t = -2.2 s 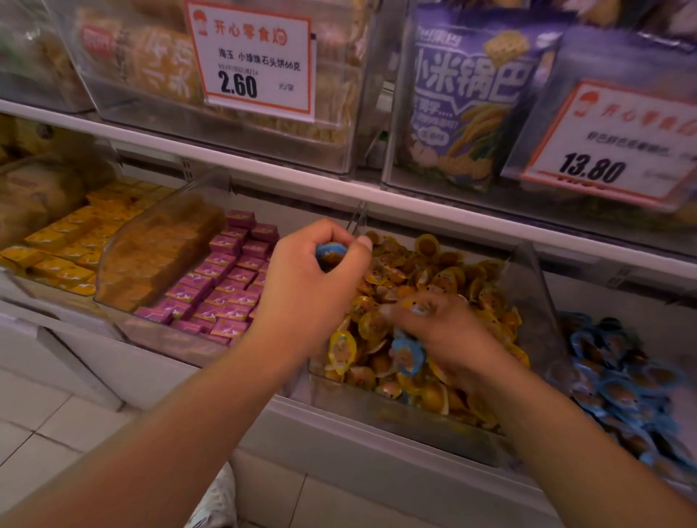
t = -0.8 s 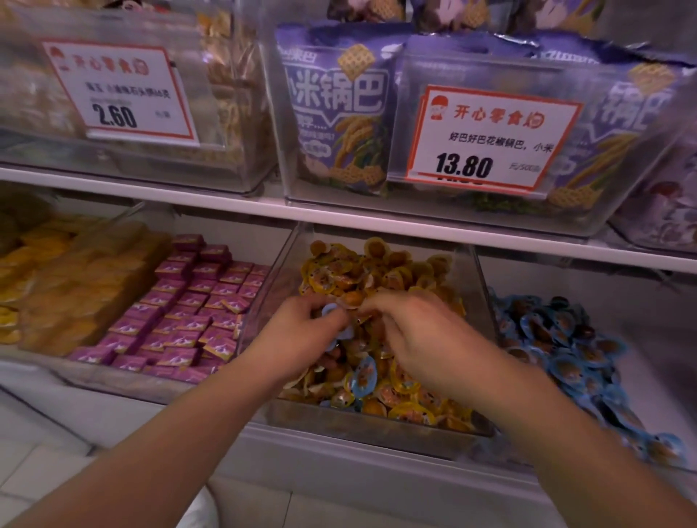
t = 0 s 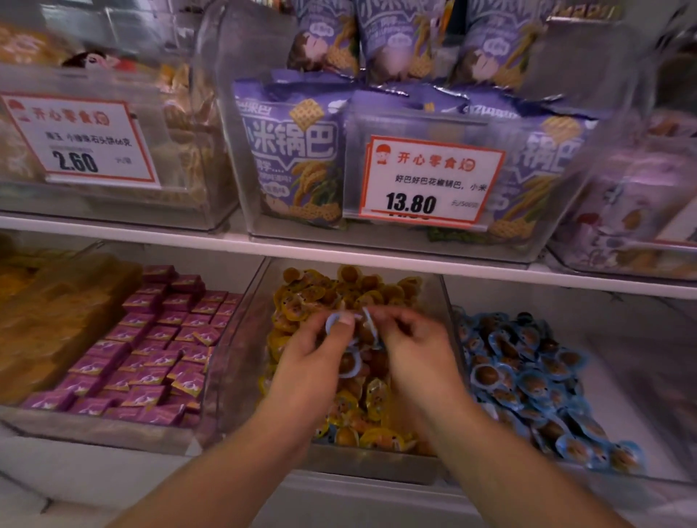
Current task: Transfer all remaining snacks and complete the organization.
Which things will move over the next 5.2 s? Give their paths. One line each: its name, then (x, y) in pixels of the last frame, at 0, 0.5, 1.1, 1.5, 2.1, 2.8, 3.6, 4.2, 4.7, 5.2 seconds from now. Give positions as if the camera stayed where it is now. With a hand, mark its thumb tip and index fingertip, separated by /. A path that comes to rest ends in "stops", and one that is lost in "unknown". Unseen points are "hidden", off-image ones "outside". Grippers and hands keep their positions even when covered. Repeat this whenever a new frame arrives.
bunch of blue snack cups: (352, 332) (388, 319) (508, 295) hidden hidden hidden hidden hidden hidden hidden
blue snack cup: hidden hidden hidden hidden hidden (362, 356) (350, 338) hidden hidden hidden
left hand: (345, 317)/(361, 317) (390, 336)/(386, 300) (379, 347)/(386, 325) (376, 360)/(382, 363) (305, 429)/(307, 419) (305, 413)/(300, 417) (335, 316)/(333, 311) (335, 435)/(333, 412) (323, 417)/(338, 412) (339, 428)/(325, 393)
right hand: (372, 315)/(360, 312) (389, 285)/(354, 301) (472, 284)/(472, 287) (508, 303)/(494, 297) (381, 386)/(389, 364) (343, 357)/(356, 358) (359, 325)/(336, 333) (428, 326)/(414, 315) (368, 417)/(342, 407) (321, 437)/(323, 418)

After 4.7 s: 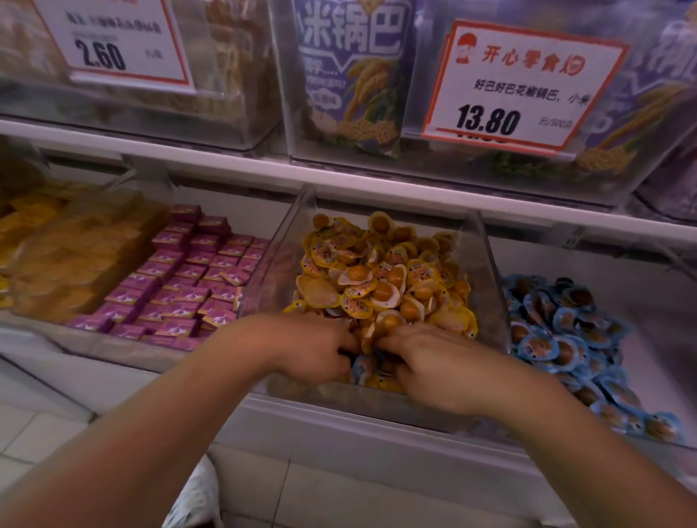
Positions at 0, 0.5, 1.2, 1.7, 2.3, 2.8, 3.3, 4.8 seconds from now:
bunch of blue snack cups: (365, 368) (374, 364) (400, 317) (399, 292) (384, 284) (392, 300) (433, 289) hidden
left hand: (350, 362)/(364, 358) (365, 373)/(351, 340) (386, 381)/(386, 370) (398, 355)/(397, 352) (383, 276)/(384, 258) (370, 275)/(388, 260) (417, 281)/(418, 247) (351, 342)/(345, 316)
right hand: (396, 365)/(369, 354) (350, 380)/(350, 363) (392, 295)/(391, 310) (404, 272)/(397, 281) (414, 250)/(370, 278) (397, 258)/(377, 265) (424, 249)/(405, 257) (454, 288)/(441, 297)

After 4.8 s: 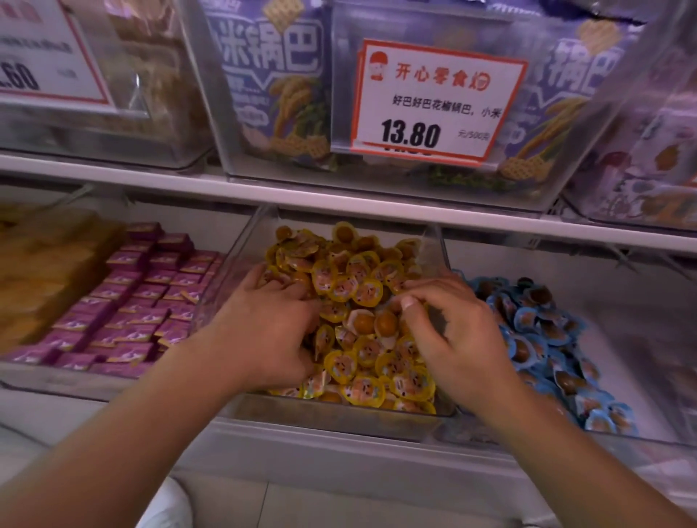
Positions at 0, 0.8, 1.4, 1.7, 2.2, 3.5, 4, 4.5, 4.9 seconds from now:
left hand: (311, 356)/(307, 329) (331, 323)/(303, 320) (398, 332)/(400, 300) (351, 322)/(349, 312) (296, 301)/(314, 281) (425, 310)/(422, 262) (355, 347)/(339, 337) (418, 302)/(417, 264) (357, 309)/(352, 305)
right hand: (408, 296)/(397, 305) (425, 289)/(404, 310) (436, 282)/(404, 301) (448, 276)/(414, 296) (337, 312)/(325, 292) (470, 295)/(462, 277) (453, 286)/(432, 289) stops

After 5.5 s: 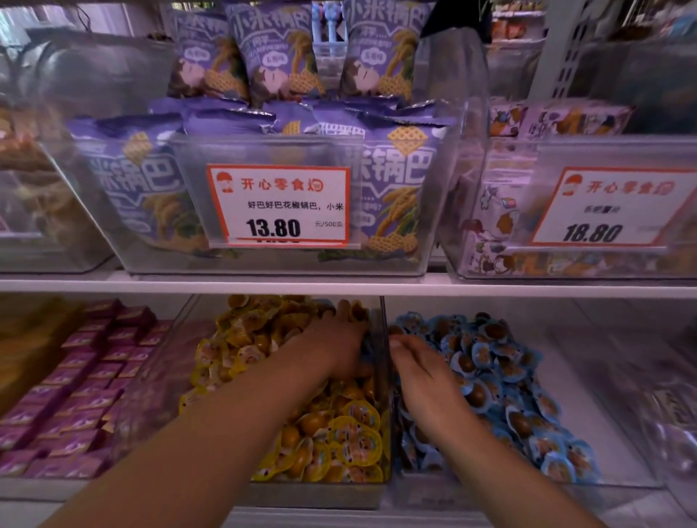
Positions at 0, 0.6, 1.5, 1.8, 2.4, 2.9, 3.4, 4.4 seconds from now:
bunch of blue snack cups: hidden hidden (256, 367) (275, 374) (305, 380) (346, 382) hidden hidden
left hand: (374, 368)/(370, 325) (372, 362)/(371, 331) (251, 346)/(277, 343) (245, 332)/(269, 333) (256, 332)/(260, 336) (376, 414)/(354, 302) (326, 398)/(325, 373) (294, 350)/(293, 347)
right hand: (395, 337)/(381, 339) (393, 338)/(378, 339) (265, 357)/(270, 341) (296, 357)/(289, 356) (316, 348)/(300, 355) (335, 347)/(337, 338) (463, 322)/(461, 313) (342, 366)/(339, 338)

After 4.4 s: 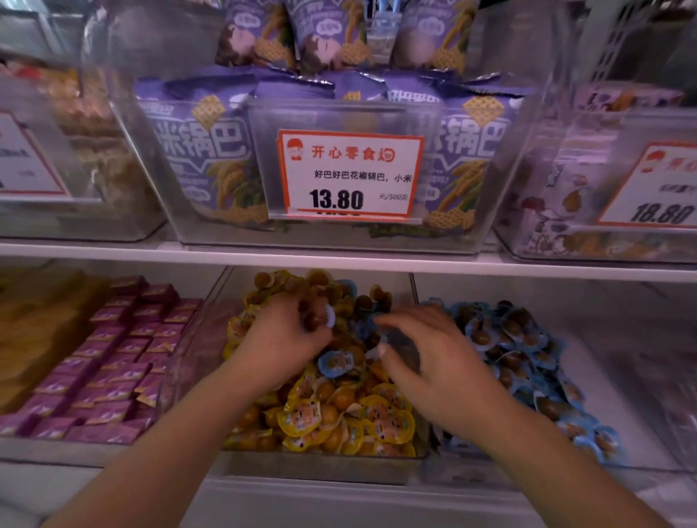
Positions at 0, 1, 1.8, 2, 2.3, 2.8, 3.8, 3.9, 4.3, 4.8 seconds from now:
bunch of blue snack cups: (317, 316) (470, 336) (481, 356) (486, 354) (493, 348) (374, 352) (454, 320) (488, 314) hidden hidden
bunch of blue snack cups: hidden hidden hidden hidden (366, 299) (308, 330) hidden hidden hidden hidden
left hand: (325, 330)/(326, 326) (476, 350)/(488, 323) (400, 357)/(397, 328) (392, 359)/(395, 332) (392, 303)/(375, 301) (284, 289)/(300, 304) (386, 342)/(383, 302) (387, 351)/(385, 331) (335, 360)/(336, 346) (304, 371)/(296, 324)
right hand: (379, 345)/(373, 318) (465, 295)/(426, 305) (470, 323)/(455, 328) (474, 322)/(460, 324) (485, 313)/(467, 320) (370, 317)/(350, 322) (431, 302)/(428, 300) (480, 299)/(474, 295) (511, 296)/(488, 284) (353, 296)/(358, 302)

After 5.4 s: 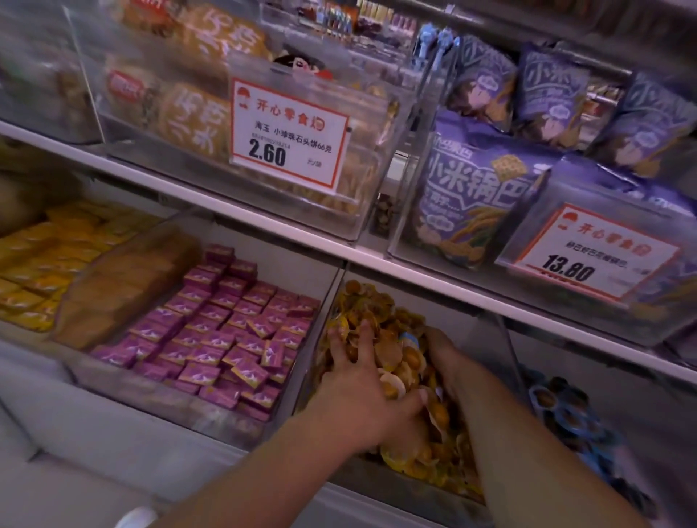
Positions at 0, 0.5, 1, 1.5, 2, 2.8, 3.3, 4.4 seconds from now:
bunch of blue snack cups: hidden hidden (410, 366) (414, 361) (441, 362) (461, 372) (527, 377) hidden
left hand: (430, 397)/(368, 318) (422, 345)/(383, 310) (368, 384)/(391, 343) (400, 337)/(407, 317) (382, 357)/(402, 330) (410, 319)/(403, 334) (515, 379)/(521, 340) (405, 400)/(397, 368)
right hand: (409, 326)/(393, 343) (434, 293)/(404, 314) (413, 394)/(398, 351) (419, 386)/(409, 362) (457, 352)/(435, 344) (438, 355)/(436, 358) (523, 348)/(509, 361) (425, 397)/(424, 392)

